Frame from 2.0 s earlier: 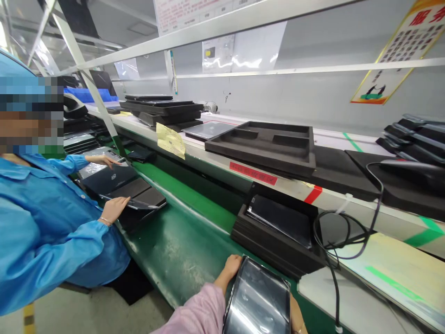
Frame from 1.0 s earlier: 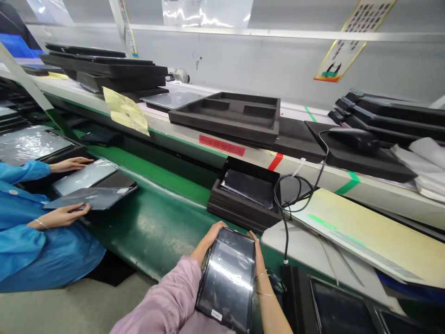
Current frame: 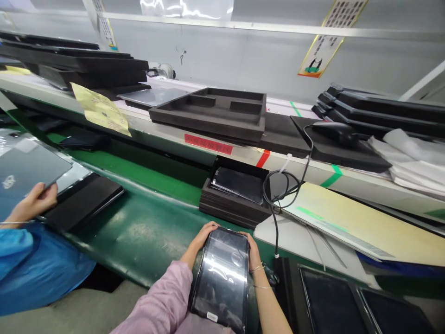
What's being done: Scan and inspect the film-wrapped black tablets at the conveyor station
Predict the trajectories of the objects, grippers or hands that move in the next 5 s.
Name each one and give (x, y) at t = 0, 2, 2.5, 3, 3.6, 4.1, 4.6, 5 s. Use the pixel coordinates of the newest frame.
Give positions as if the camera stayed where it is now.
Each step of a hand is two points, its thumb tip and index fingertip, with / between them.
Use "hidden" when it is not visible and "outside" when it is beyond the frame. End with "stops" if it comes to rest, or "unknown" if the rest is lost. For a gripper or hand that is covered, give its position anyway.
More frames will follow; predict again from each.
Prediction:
film-wrapped black tablet stack with foam spacers: (222, 277) (236, 259) (231, 265) (226, 272) (222, 279) (222, 274) stops
right hand: (249, 235)/(240, 234) (239, 250)/(238, 240) (238, 242)/(236, 240) (241, 247)/(241, 239) (241, 256)/(245, 233) (241, 280)/(246, 249) (236, 305)/(245, 269) (237, 311)/(247, 275)

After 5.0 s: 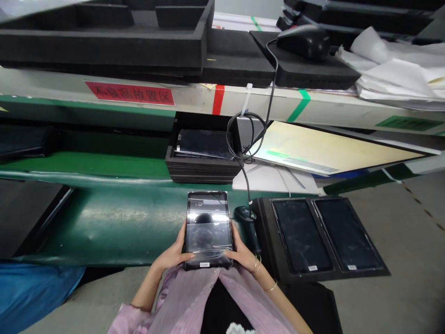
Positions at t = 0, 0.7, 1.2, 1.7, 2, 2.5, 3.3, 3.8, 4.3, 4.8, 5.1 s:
film-wrapped black tablet stack with foam spacers: (208, 229) (208, 230) (208, 231) (208, 231) (208, 231) (208, 230) (209, 230) (209, 230) (210, 231) (210, 229) (210, 220)
left hand: (193, 253)/(184, 221) (196, 198)/(189, 191) (195, 194)/(194, 190) (195, 197)/(196, 194) (192, 195)/(193, 197) (191, 193)/(190, 196) (190, 193)/(191, 194) (188, 191)/(189, 195) (199, 197)/(200, 194) (198, 192)/(201, 193) (198, 191)/(201, 192)
right hand: (226, 252)/(232, 222) (220, 197)/(230, 186) (228, 192)/(224, 189) (225, 194)/(223, 198) (229, 192)/(225, 197) (222, 192)/(220, 196) (224, 190)/(222, 194) (222, 190)/(223, 195) (221, 192)/(224, 195) (223, 189)/(225, 194) (224, 188)/(226, 192)

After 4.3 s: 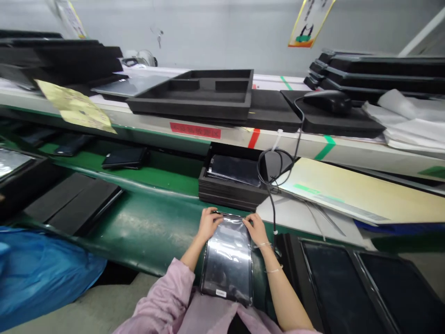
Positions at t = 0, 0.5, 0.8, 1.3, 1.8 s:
film-wrapped black tablet stack with foam spacers: (227, 258) (228, 255) (229, 246) (228, 243) (227, 258)

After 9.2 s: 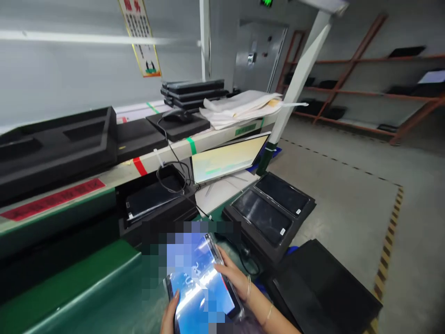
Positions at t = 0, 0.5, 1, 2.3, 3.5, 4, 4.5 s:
film-wrapped black tablet stack with foam spacers: (200, 286) (197, 286) (194, 285) (196, 292) (217, 294) (219, 288) (199, 288)

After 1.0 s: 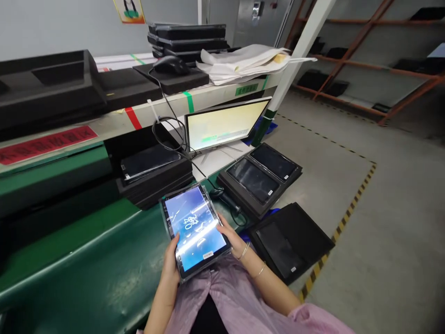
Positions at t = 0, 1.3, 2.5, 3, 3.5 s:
film-wrapped black tablet stack with foam spacers: (194, 229) (196, 233) (217, 225) (218, 221) (200, 225)
right hand: (218, 224)/(215, 211) (221, 234)/(215, 210) unknown

